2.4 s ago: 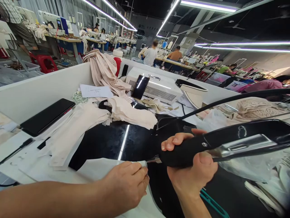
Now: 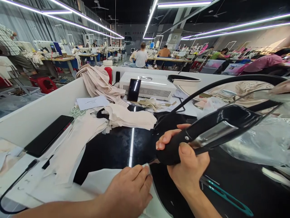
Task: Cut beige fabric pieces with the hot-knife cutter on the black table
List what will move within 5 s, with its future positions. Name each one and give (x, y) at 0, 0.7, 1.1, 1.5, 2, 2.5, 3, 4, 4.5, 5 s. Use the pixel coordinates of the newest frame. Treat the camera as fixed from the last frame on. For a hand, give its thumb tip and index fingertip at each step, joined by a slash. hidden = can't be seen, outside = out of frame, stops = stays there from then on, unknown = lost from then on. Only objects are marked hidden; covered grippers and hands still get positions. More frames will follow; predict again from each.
black hot-knife cutter: (206, 134) (209, 135) (204, 136) (216, 132) outside (278, 185) (279, 186) (274, 183) (287, 191) (284, 192)
beige fabric piece: (111, 185) (109, 185) (109, 185) (110, 174) (112, 172) (109, 172) (109, 171) (110, 170) (109, 167) (109, 166)
left hand: (152, 192)/(150, 174) (152, 190)/(150, 175) (152, 190)/(150, 174) (142, 174)/(143, 165) (153, 195)/(155, 197) (162, 212)/(162, 196) (158, 207)/(159, 191) (157, 206)/(158, 189) (156, 202)/(157, 186) (150, 185)/(152, 187)
right hand: (180, 137)/(179, 128) (183, 142)/(179, 129) (177, 141)/(176, 130) (181, 145)/(185, 126) (248, 199)/(237, 162) (225, 190)/(223, 161) (227, 191)/(223, 160) (222, 180)/(222, 158) (235, 193)/(226, 162) (226, 189)/(226, 162)

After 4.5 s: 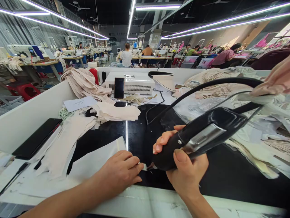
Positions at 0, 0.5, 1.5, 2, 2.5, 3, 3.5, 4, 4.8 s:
black hot-knife cutter: (200, 137) (199, 139) (186, 133) (182, 131) (190, 136) (186, 138) (188, 136) (195, 140) (194, 127)
beige fabric piece: (101, 159) (100, 158) (102, 158) (102, 159) (102, 158) (101, 158) (101, 158) (101, 157) (125, 155)
left hand: (142, 179)/(142, 166) (136, 165)/(138, 167) (134, 164)/(134, 169) (133, 166)/(135, 170) (133, 165)/(134, 170) (135, 166)/(136, 169) (135, 165)/(135, 169) (135, 165)/(135, 169) (118, 155)/(124, 159)
right hand: (175, 146)/(176, 130) (171, 145)/(176, 130) (164, 135)/(170, 123) (156, 135)/(166, 124) (163, 138)/(172, 126) (163, 145)/(168, 128) (161, 140)/(168, 128) (166, 143)/(173, 129) (174, 128)/(180, 121)

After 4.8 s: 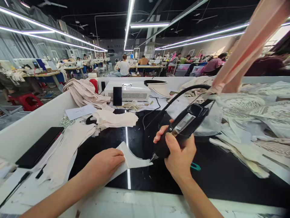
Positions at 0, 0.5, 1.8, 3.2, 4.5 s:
black hot-knife cutter: (180, 128) (171, 125) (157, 124) (154, 127) (151, 131)
beige fabric piece: (125, 160) (122, 170) (112, 174) (111, 176) (110, 177)
left hand: (119, 160)/(124, 164) (116, 162)/(115, 169) (124, 169)/(129, 157) (122, 171)/(134, 156) (120, 168)/(129, 153)
right hand: (164, 130)/(170, 124) (154, 132)/(158, 131) (143, 131)/(149, 130) (139, 133)/(145, 130) (135, 137)/(141, 134)

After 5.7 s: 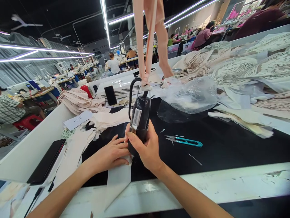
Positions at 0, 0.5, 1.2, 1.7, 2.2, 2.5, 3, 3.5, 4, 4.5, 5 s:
black hot-knife cutter: (139, 121) (142, 116) (145, 118) (155, 124) (151, 123) (138, 107) (131, 106) (133, 106) (133, 110) (138, 110) (138, 112)
beige fabric piece: (119, 177) (123, 158) (126, 162) (127, 163) (128, 165) (128, 166) (127, 167) (127, 166) (127, 166) (125, 166) (128, 165)
left hand: (127, 163)/(130, 160) (125, 171)/(130, 168) (122, 150)/(130, 146) (122, 151)/(129, 150) (123, 151)/(130, 150) (124, 152)/(130, 149) (125, 153)/(130, 150) (124, 153)/(130, 150) (123, 154)/(129, 152) (124, 154)/(130, 154) (126, 159)/(131, 157)
right hand: (126, 131)/(131, 127) (127, 131)/(133, 121) (127, 126)/(136, 117) (134, 130)/(145, 119) (136, 123)/(143, 113) (123, 113)/(132, 106) (117, 114)/(127, 107) (118, 114)/(128, 107) (119, 116)/(128, 109) (123, 118)/(133, 109) (122, 120)/(132, 112)

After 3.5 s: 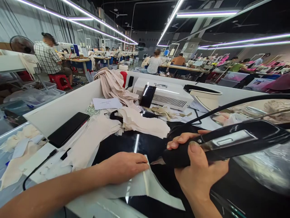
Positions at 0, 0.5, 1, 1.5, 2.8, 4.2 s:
black hot-knife cutter: (222, 143) (218, 147) (231, 154) (226, 155) (286, 199) (232, 177)
beige fabric piece: (138, 185) (138, 184) (139, 186) (141, 186) (125, 172) (120, 171)
left hand: (140, 168)/(147, 168) (139, 167)/(146, 170) (143, 173)/(149, 176) (141, 176)/(148, 179) (149, 190)/(159, 197) (148, 193)/(158, 200)
right hand: (183, 136)/(198, 132) (183, 140)/(199, 137) (194, 148)/(211, 143) (191, 151)/(205, 145) (236, 189)/(251, 179) (206, 171)/(224, 165)

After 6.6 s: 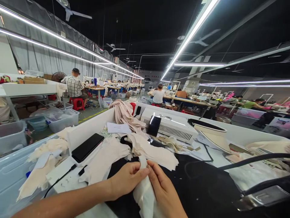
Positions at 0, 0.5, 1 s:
beige fabric piece: (145, 191) (154, 162) (152, 149)
left hand: (154, 169)/(149, 178) (151, 136)/(141, 143) (144, 134)/(141, 135)

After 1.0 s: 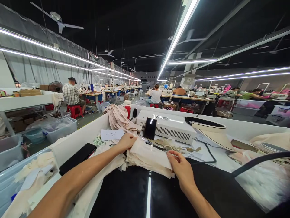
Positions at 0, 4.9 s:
left hand: (139, 139)/(136, 140) outside
right hand: (167, 151)/(166, 153) (178, 213)/(156, 196)

